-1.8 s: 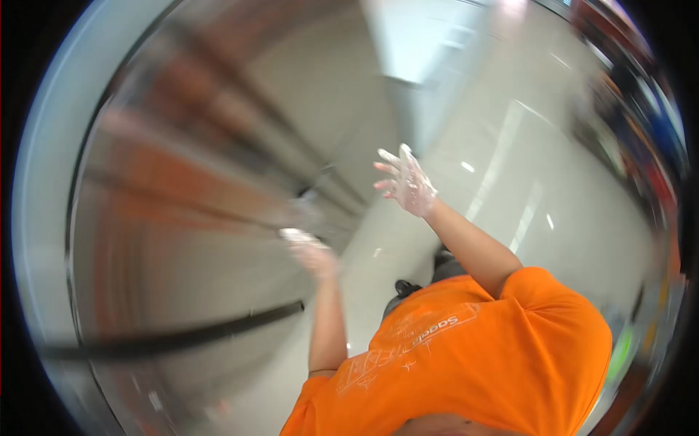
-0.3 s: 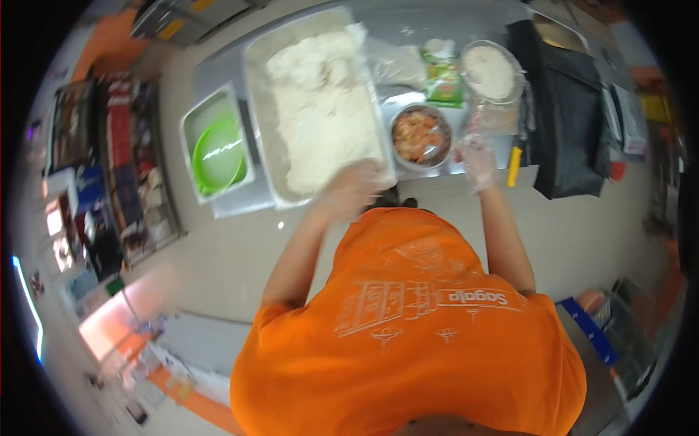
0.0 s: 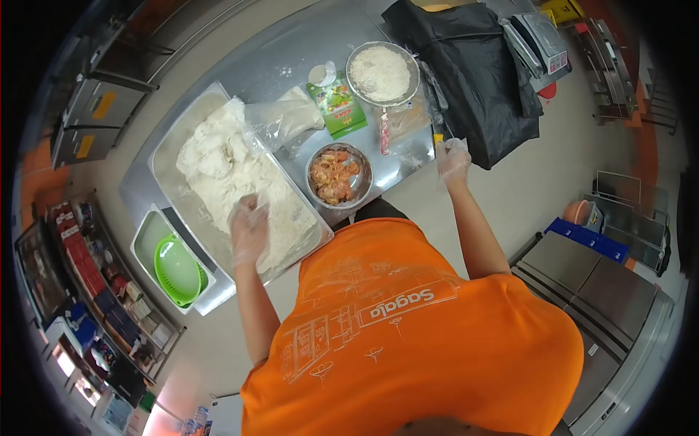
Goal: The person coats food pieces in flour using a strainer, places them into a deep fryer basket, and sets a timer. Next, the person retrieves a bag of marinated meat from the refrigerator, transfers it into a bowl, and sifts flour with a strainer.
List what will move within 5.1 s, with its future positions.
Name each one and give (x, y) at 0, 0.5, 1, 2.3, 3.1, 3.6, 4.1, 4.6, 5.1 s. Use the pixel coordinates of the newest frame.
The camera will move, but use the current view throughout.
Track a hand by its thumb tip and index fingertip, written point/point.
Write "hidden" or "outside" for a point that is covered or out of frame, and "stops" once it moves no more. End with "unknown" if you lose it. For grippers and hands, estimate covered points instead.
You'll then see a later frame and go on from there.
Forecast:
round metal mesh strainer: (382, 74) (382, 74) (386, 76) (591, 124) (470, 99) (383, 84) (425, 60) (259, 122) (181, 181)
small rectangular metal tray: (522, 52) (522, 52) (522, 52) (523, 53) (440, 132) (379, 90) stops
left hand: (269, 205)/(264, 199) (392, 137)/(388, 138) (417, 147)/(412, 144) (516, 61)/(517, 60) (440, 151)/(412, 150) (367, 112)/(363, 108) (400, 147)/(398, 141) (298, 231)/(294, 219) (207, 251)/(212, 246)
right hand: (439, 142)/(443, 146) (409, 122)/(409, 129) (396, 112)/(393, 113) (593, 145)/(592, 153) (514, 145)/(513, 151) (423, 125)/(427, 129) (438, 120)/(438, 121) (289, 202)/(287, 192) (248, 208)/(246, 197)

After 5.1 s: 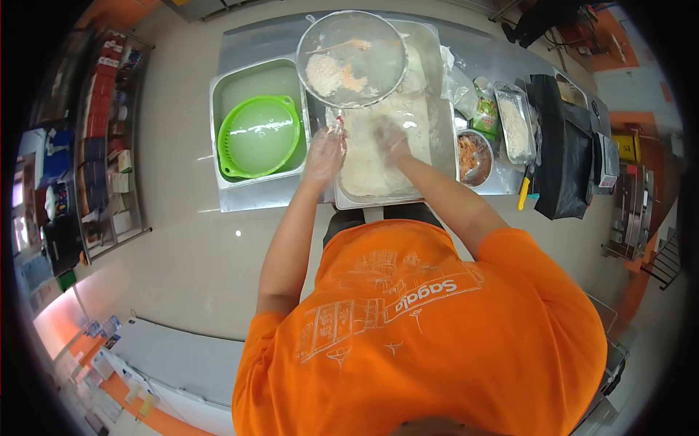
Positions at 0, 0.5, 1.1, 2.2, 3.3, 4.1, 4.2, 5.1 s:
round metal mesh strainer: (351, 60) (352, 55) (369, 62) (383, 96) (361, 79) (360, 82) (361, 82) (366, 88)
left hand: (340, 133)/(344, 133) (338, 123)/(341, 124) (341, 127)/(345, 126) (353, 149)/(354, 151) (342, 138)/(348, 140) (341, 140)/(347, 139) (343, 141)/(347, 139) (346, 150)/(349, 144)
right hand: (376, 132)/(376, 123) (347, 143)/(343, 128) (366, 177)/(360, 171) (414, 136)/(420, 113) (354, 165)/(342, 155) (353, 146)/(340, 149) (379, 137)/(362, 141) (374, 139)/(371, 129)

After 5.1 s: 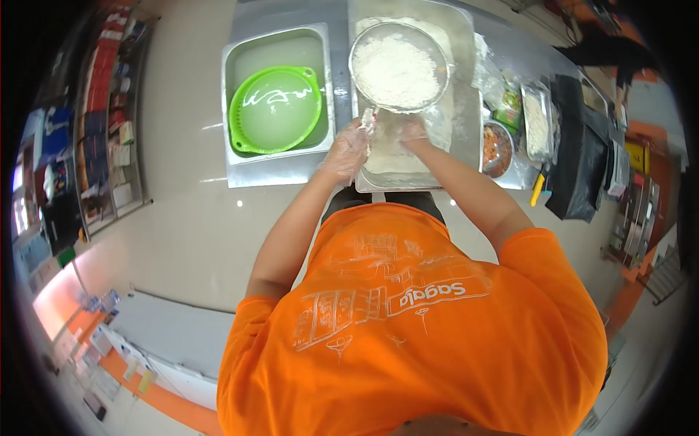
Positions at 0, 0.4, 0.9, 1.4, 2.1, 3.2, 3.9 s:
round metal mesh strainer: (399, 68) (392, 64) (394, 67) (411, 89) (427, 126) (454, 101) (473, 79)
round stainless steel bowl: (495, 149) (495, 149) (495, 149) (495, 149) (495, 149) (495, 156) (496, 221)
left hand: (373, 131)/(375, 124) (370, 130)/(374, 128) (372, 128)/(375, 126) (398, 142)/(396, 142) (421, 181)/(406, 181) (485, 163)/(479, 165) (468, 220)/(466, 214)
right hand: (395, 119)/(393, 109) (376, 141)/(365, 138) (410, 132)/(396, 138) (441, 123)/(444, 119) (456, 150)/(455, 149) (492, 128)/(489, 128) (504, 105)/(503, 107)

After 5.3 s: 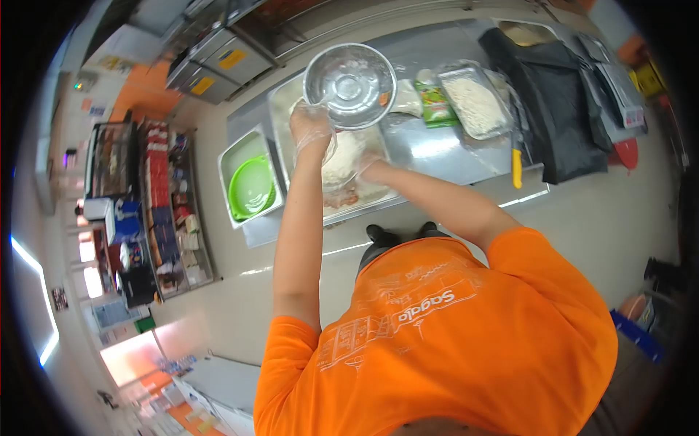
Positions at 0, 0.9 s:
round stainless steel bowl: (349, 86) (281, 159)
left hand: (330, 108)/(328, 103) (264, 183)/(265, 184)

